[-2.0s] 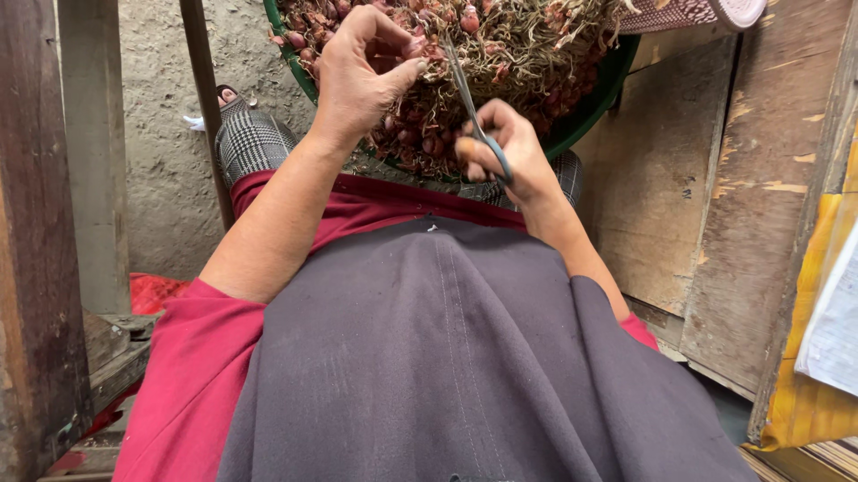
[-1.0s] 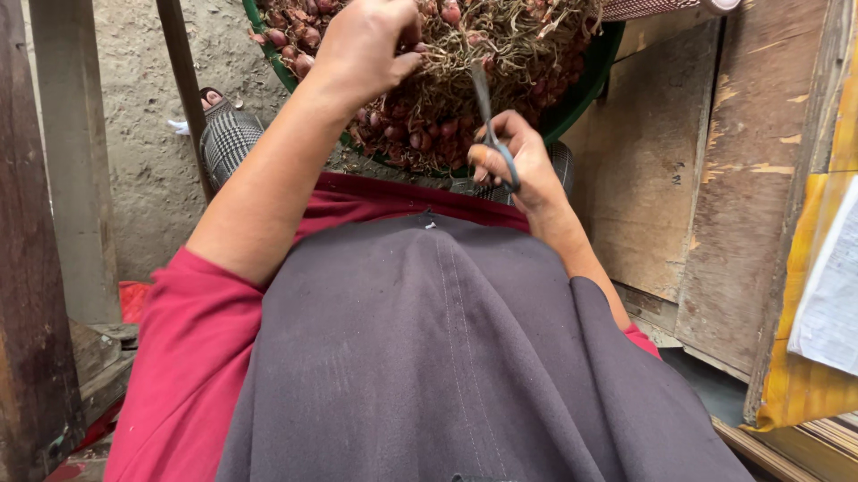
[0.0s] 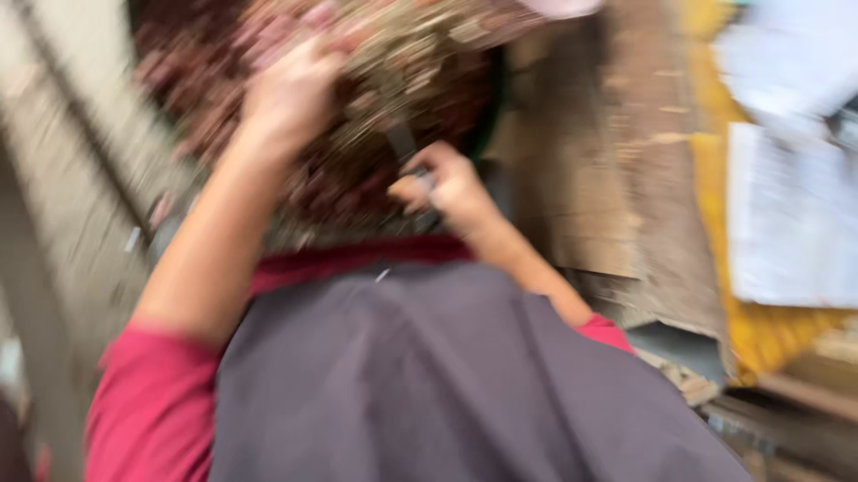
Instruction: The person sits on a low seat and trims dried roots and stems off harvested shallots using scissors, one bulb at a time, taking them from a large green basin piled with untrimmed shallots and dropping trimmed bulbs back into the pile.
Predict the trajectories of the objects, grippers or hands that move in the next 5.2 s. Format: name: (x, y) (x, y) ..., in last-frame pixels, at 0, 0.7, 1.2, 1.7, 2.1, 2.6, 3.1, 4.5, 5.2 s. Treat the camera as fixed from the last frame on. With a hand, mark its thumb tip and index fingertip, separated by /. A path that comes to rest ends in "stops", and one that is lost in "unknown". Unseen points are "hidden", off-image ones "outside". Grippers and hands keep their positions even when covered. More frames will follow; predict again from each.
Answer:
grey-handled scissors: (413, 161) (387, 180) (414, 149) (435, 139) (415, 147) (403, 134) (424, 137) (403, 137) (410, 117)
small red shallot: hidden hidden hidden hidden (340, 82) (347, 101) hidden hidden hidden
small red shallot: hidden hidden hidden hidden hidden hidden hidden (342, 113) (365, 141)
left hand: (316, 80)/(342, 61) (350, 139)/(332, 134) (16, 75)/outside (346, 45)/(356, 25) (345, 86)/(335, 71) (344, 109)/(334, 103) (345, 79)/(338, 70) (342, 119)/(346, 111) (368, 151)/(366, 136)
right hand: (398, 190)/(409, 173) (369, 197)/(381, 177) (401, 169)/(413, 151) (422, 166)/(434, 148) (409, 178)/(415, 159) (389, 156)/(403, 140) (414, 163)/(424, 146) (385, 160)/(399, 136) (381, 145)/(401, 100)

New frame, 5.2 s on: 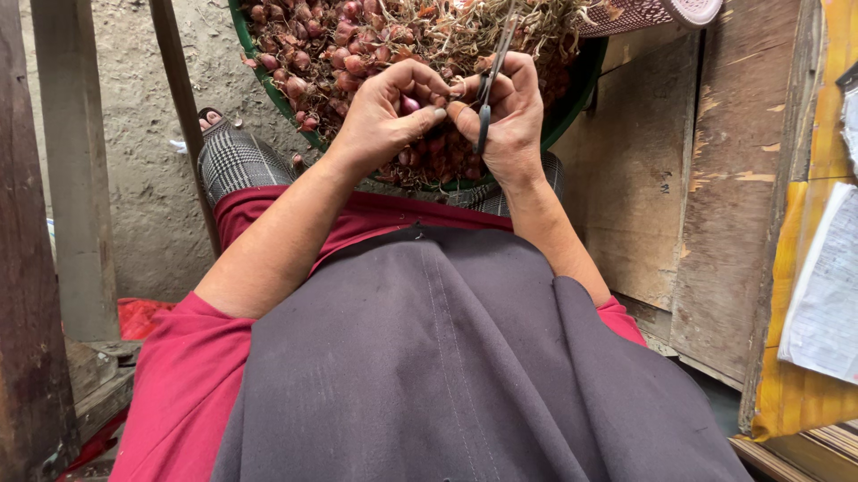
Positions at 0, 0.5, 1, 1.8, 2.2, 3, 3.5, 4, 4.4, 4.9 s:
grey-handled scissors: (489, 87) (593, 41) (647, 41) (470, 137) (469, 120) (478, 104) (464, 88) (476, 106) (447, 110) (476, 92)
pink-purple shallot: hidden hidden hidden hidden hidden hidden (424, 41) (404, 7) (382, 43) hidden
left hand: (437, 112)/(439, 95) (345, 66)/(347, 46) (399, 55)/(396, 47) (447, 92)/(435, 72) (445, 98)/(439, 83) unknown
right hand: (452, 109)/(485, 66) (626, 3)/outside (635, 23)/outside (449, 152)/(464, 137) (452, 146)/(469, 129) (463, 128)/(472, 116) (446, 113)/(465, 104) (457, 130)/(473, 116) (430, 133)/(449, 116) (455, 119)/(476, 101)

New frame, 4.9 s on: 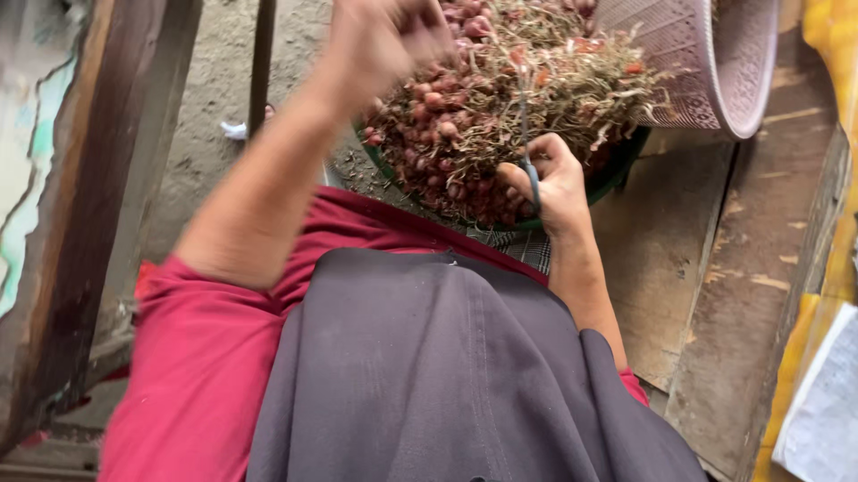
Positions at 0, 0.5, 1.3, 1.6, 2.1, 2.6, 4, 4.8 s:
grey-handled scissors: (526, 147) (512, 168) (471, 168) (483, 163) (478, 197) (500, 180) (496, 175) (476, 168)
right hand: (502, 167)/(523, 156) (491, 188)/(511, 173) (455, 186)/(465, 180) (464, 185)/(481, 176) (466, 221)/(480, 210) (480, 199)/(496, 188) (481, 197)/(490, 186) (462, 187)/(474, 177)

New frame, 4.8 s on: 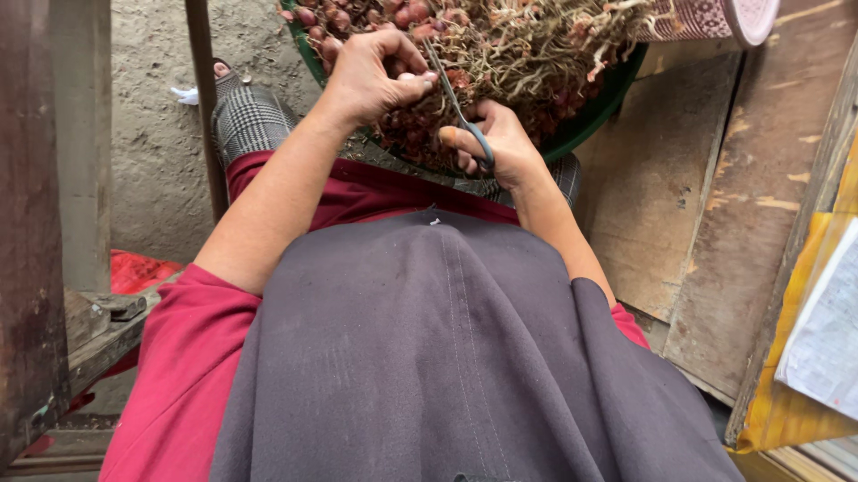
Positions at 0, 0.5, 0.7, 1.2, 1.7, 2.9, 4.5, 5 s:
grey-handled scissors: (459, 110) (492, 120) (506, 114) (465, 129) (439, 109) (473, 124) (502, 119) (463, 148)
small red shallot: hidden hidden hidden (412, 51) (406, 81) hidden hidden hidden
right hand: (446, 133)/(458, 120) (476, 145)/(491, 125) (484, 141)/(502, 120) (451, 163)/(463, 146) (424, 135)/(441, 125) (458, 148)/(469, 134) (477, 146)/(493, 124) (452, 182)/(461, 164)

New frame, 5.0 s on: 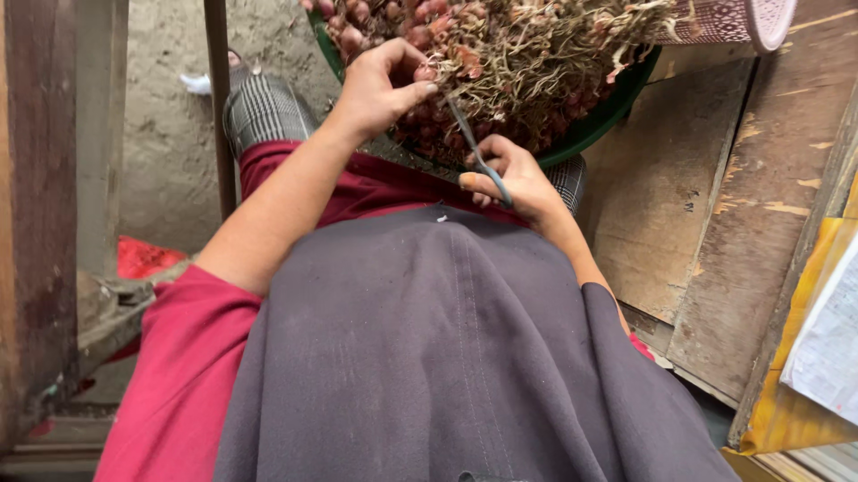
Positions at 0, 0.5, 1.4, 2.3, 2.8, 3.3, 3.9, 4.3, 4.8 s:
grey-handled scissors: (473, 145) (440, 145) (448, 113) (517, 92) (456, 124) (463, 107) (491, 112) (474, 137) (474, 134)
small red shallot: (425, 75) (380, 71) (419, 77) hidden hidden hidden hidden hidden hidden
red shallot with dry stem: hidden hidden hidden hidden (419, 99) (435, 101) (441, 105) (444, 108) (445, 114)
left hand: (432, 85)/(423, 66) (386, 74)/(378, 60) (418, 73)/(423, 69) (431, 83)/(424, 62) (427, 95)/(423, 92) (424, 87)/(428, 87) (435, 101)/(434, 96) (446, 110)/(438, 105) (444, 110)/(440, 106)
right hand: (461, 178)/(470, 161) (429, 175)/(438, 160) (433, 136)/(448, 128) (492, 106)/(509, 83) (446, 154)/(462, 132) (440, 124)/(471, 89) (459, 127)/(497, 85) (462, 175)/(496, 139) (467, 166)/(499, 142)

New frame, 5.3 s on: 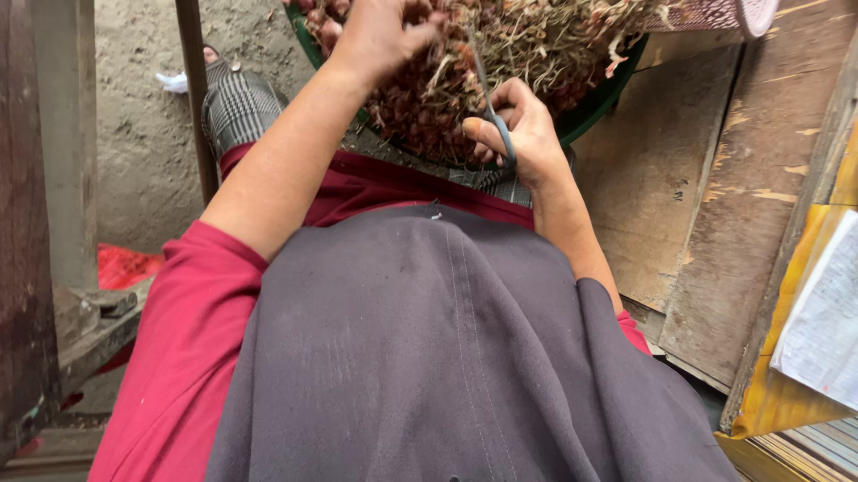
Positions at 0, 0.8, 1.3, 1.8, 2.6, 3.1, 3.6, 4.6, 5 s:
grey-handled scissors: (488, 102) (475, 93) (466, 80) (489, 87) (478, 99) (455, 97) (448, 92) (447, 80) (451, 79)
small red shallot: hidden hidden hidden hidden hidden (421, 19) (420, 16) (390, 18) hidden
right hand: (468, 125)/(488, 109) (466, 120)/(480, 112) (460, 109)/(468, 99) (473, 117)/(488, 98) (459, 125)/(473, 106) (445, 129)/(455, 118) (436, 117)/(447, 111) (436, 107)/(449, 94) (441, 104)/(453, 85)

